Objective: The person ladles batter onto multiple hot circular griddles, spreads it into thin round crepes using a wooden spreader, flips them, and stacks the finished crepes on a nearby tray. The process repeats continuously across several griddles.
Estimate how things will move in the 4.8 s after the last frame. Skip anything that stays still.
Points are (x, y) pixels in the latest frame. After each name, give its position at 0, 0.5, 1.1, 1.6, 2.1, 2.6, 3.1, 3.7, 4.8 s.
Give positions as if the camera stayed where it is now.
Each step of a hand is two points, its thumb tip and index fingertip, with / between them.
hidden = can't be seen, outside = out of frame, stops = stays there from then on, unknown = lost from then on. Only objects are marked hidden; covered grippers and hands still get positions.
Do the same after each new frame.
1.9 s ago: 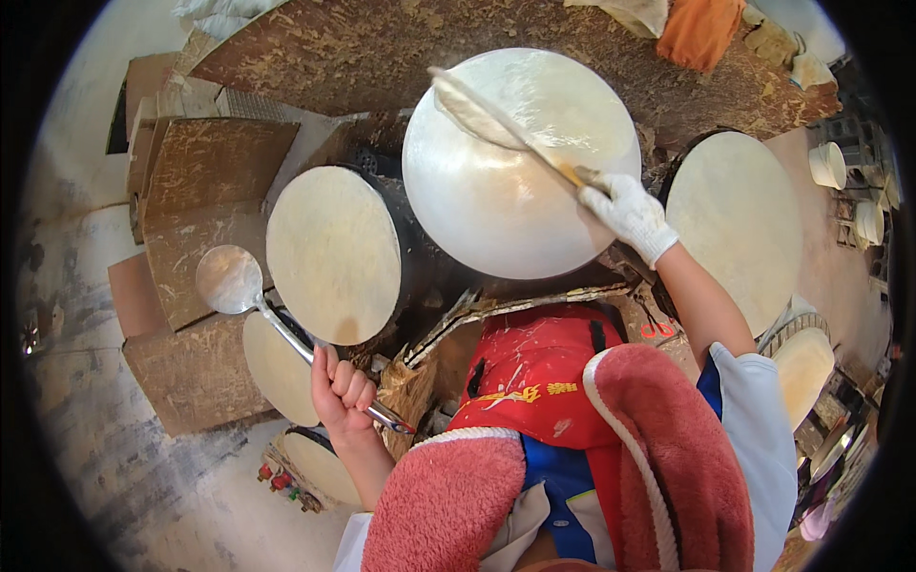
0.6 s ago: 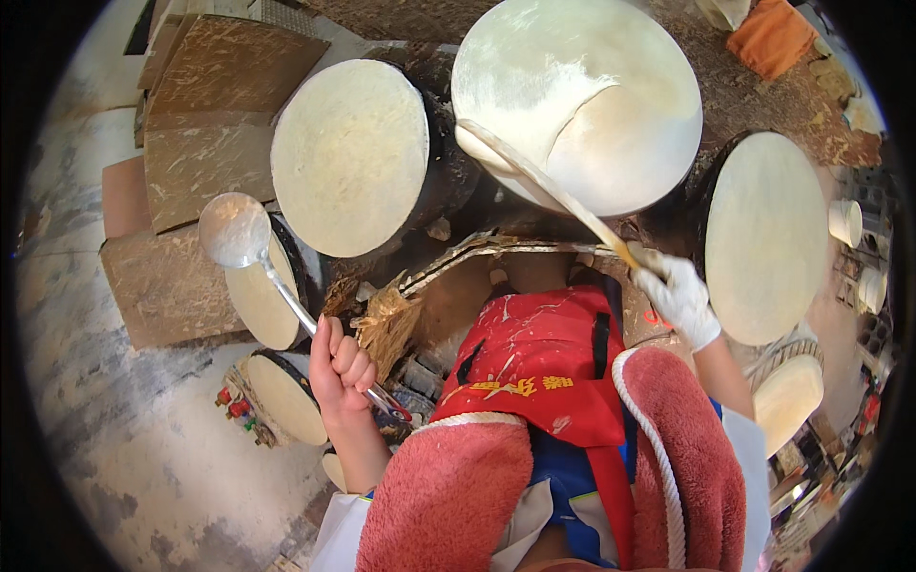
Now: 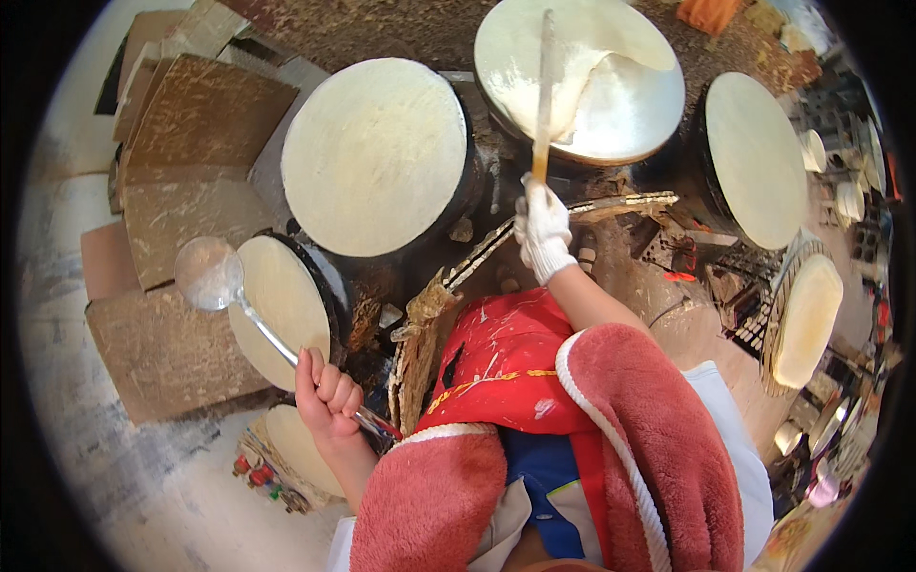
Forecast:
metal ladle: (258, 322) (250, 307) (277, 272) (323, 253) (375, 222) (420, 233) (507, 151) (567, 88) (369, 315)
wooden spreader stick: (544, 100) (548, 93) (598, 132) (618, 159) (654, 158) (656, 80) (658, 103) (638, 94) (478, 112)
left hand: (297, 350)/(309, 378) (286, 338)/(295, 366) (314, 313)/(322, 345) (363, 303)/(373, 340) (414, 285)/(427, 325) (463, 298)/(481, 341) (523, 196)/(518, 230) (583, 112)/(583, 125) (386, 342)/(401, 366)
right hand: (531, 180)/(526, 188) (544, 169)/(532, 184) (615, 218)/(597, 235) (650, 244)/(634, 265) (690, 234)/(675, 260) (684, 153)/(668, 173) (682, 183)/(669, 200) (668, 170)/(656, 190) (564, 185)/(563, 183)

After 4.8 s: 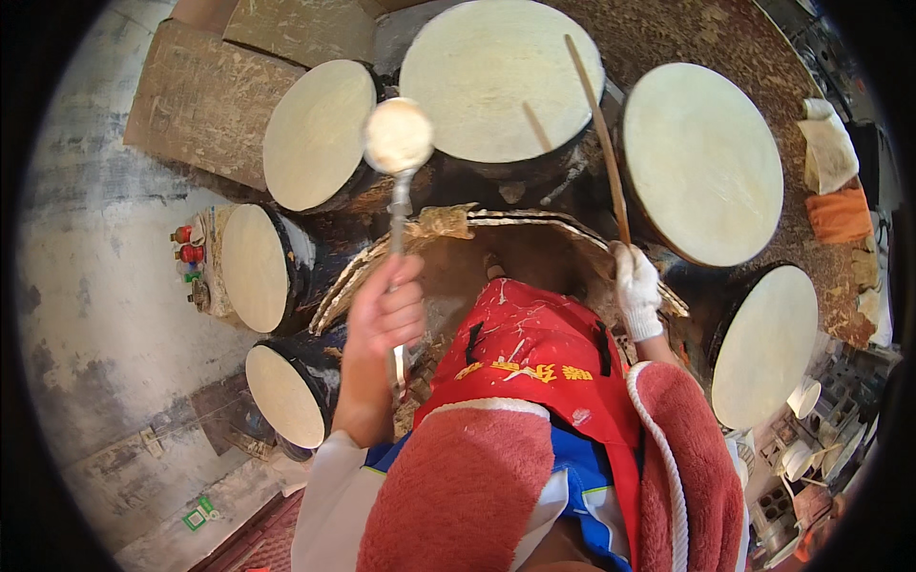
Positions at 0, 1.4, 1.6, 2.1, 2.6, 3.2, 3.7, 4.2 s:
metal ladle: (398, 222) (300, 230) (302, 229) (301, 208) (557, 315) (618, 385) (469, 359) (406, 452)
wooden spreader stick: (604, 140) (370, 122) (365, 62) (840, 140) (759, 550) (643, 544) (752, 333) (382, 406)
thin round crepe: (501, 80) (501, 80) (501, 80) (673, 74) (764, 458) (693, 484) (717, 476) (717, 476)
left hand: (393, 253)/(389, 280) (301, 265)/(295, 283) (304, 265)/(298, 282) (290, 296)/(292, 318) (504, 335)/(487, 358) (573, 403)/(556, 425) (459, 375)/(460, 404) (419, 449)/(426, 462)
right hand: (616, 250)/(616, 247) (450, 133)/(452, 128) (459, 85)/(466, 83) (780, 126)/(778, 130) (758, 525)/(754, 522) (645, 529)/(641, 524) (700, 405)/(700, 402) (426, 395)/(425, 387)

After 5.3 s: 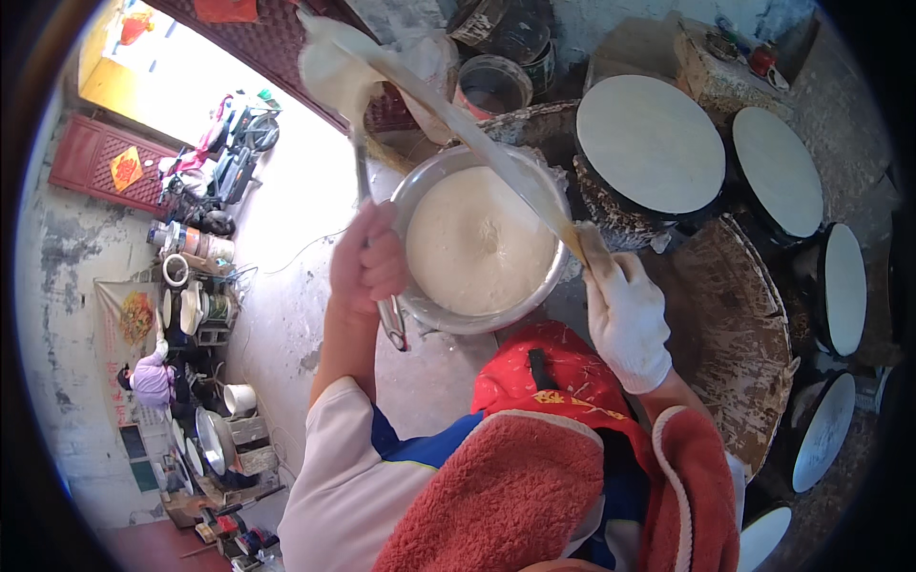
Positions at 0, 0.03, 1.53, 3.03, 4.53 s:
metal ladle: (362, 179) (370, 180) (836, 452) hidden (873, 313)
wooden spreader stick: (465, 132) (479, 151) (809, 481) (825, 445) (832, 413)
left hand: (367, 200)/(361, 236) (378, 211)/(373, 244) (828, 460)/(830, 456) (883, 336)/(880, 339) (859, 331)/(859, 349)
right hand: (588, 286)/(583, 244) (592, 289)/(587, 250) (775, 477)/(773, 479) (805, 450)/(797, 452) (808, 466)/(809, 457)

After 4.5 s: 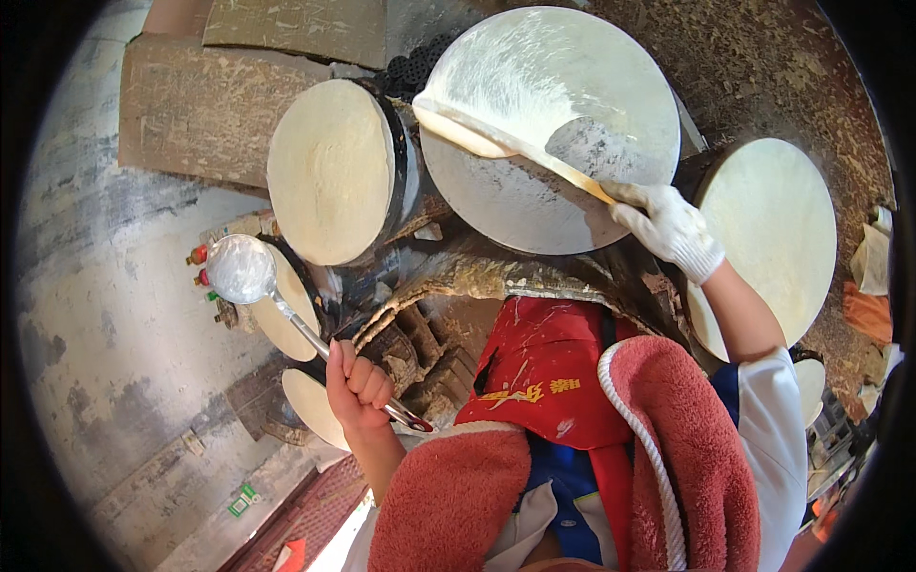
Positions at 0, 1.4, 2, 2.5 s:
metal ladle: (293, 317) (242, 319) (241, 299) hidden
wooden spreader stick: (518, 147) (520, 192) (535, 194) (567, 208)
left hand: (329, 342)/(340, 371) (266, 339)/(270, 362) (264, 321)/(266, 345) unknown
right hand: (619, 205)/(609, 181) (490, 263)/(482, 261) (512, 259)/(492, 259) (560, 294)/(540, 299)

